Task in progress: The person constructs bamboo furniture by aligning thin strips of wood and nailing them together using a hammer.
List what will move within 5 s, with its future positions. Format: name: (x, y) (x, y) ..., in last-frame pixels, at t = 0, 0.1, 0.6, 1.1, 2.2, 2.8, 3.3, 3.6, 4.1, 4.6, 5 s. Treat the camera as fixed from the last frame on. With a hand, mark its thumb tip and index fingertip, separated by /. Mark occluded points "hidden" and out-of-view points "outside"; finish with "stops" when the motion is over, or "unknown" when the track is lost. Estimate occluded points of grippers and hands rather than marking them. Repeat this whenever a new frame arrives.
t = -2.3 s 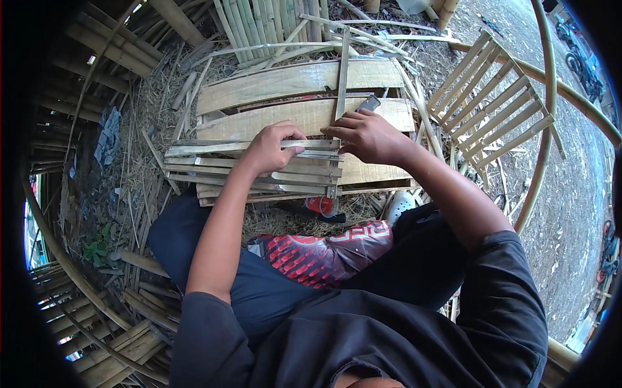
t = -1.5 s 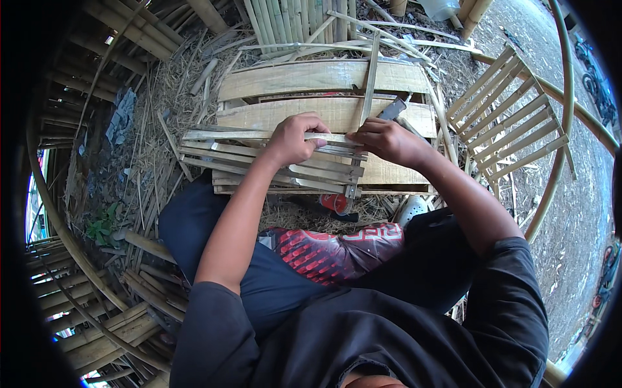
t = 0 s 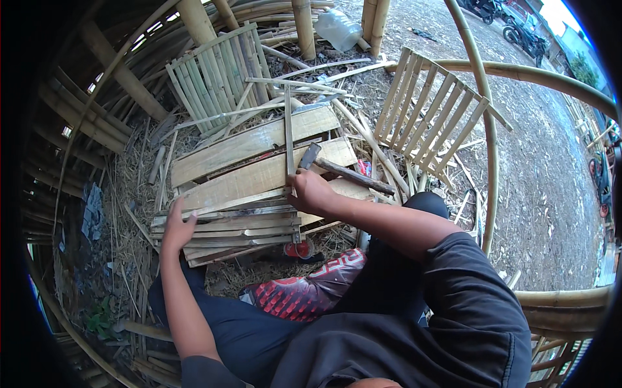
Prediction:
thin pale bamboo strip: (231, 203) (237, 202) (233, 205) (232, 204) (243, 207) (229, 217) (233, 216) stops
partly assembled bamboo slat panel: (233, 228) (238, 227) (236, 230) (237, 230) (249, 228) (233, 233) (235, 228) (234, 228) (235, 229) stops
bamboo panel with widely spaced slats: (431, 112) (431, 112) (431, 112) (431, 112) (431, 112) (431, 112) (431, 112) (431, 112) (431, 112) (390, 141) (387, 141)
left hand: (202, 219)/(193, 200) (185, 205)/(168, 195) (166, 209)/(150, 219) (168, 213)/(160, 223) (179, 230)/(166, 238) (266, 208)/(263, 196) (272, 202)/(265, 197) stops
right hand: (296, 193)/(299, 189) (295, 196)/(297, 191) (294, 203)/(294, 192) (299, 195)/(296, 184) (306, 185)/(299, 176) (310, 183)/(306, 178) (308, 199)/(316, 179) (305, 207)/(311, 185) (318, 185)/(330, 172) (415, 170)/(416, 166) (414, 171)/(415, 162)

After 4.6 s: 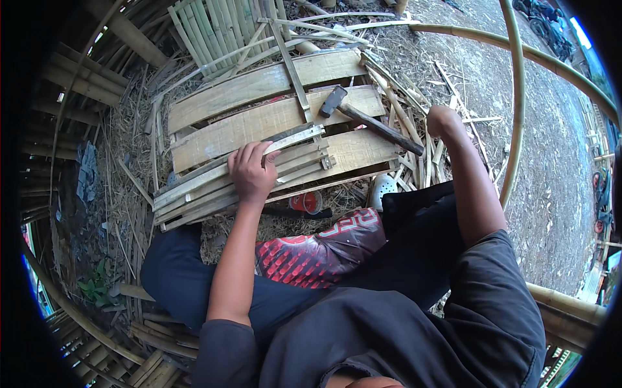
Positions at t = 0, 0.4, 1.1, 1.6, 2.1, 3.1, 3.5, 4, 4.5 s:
bamboo panel with widely spaced slats: (408, 97) (405, 96) (425, 92) (447, 86) (458, 78) (448, 74) stops
right hand: (435, 131)/(436, 127) (435, 132)/(436, 123) (449, 104)/(449, 101) (481, 92)/(487, 81) (498, 92)/(501, 78) (311, 159)/(320, 144) (313, 155)/(315, 148) (317, 144)/(318, 124) (317, 143)/(315, 127)

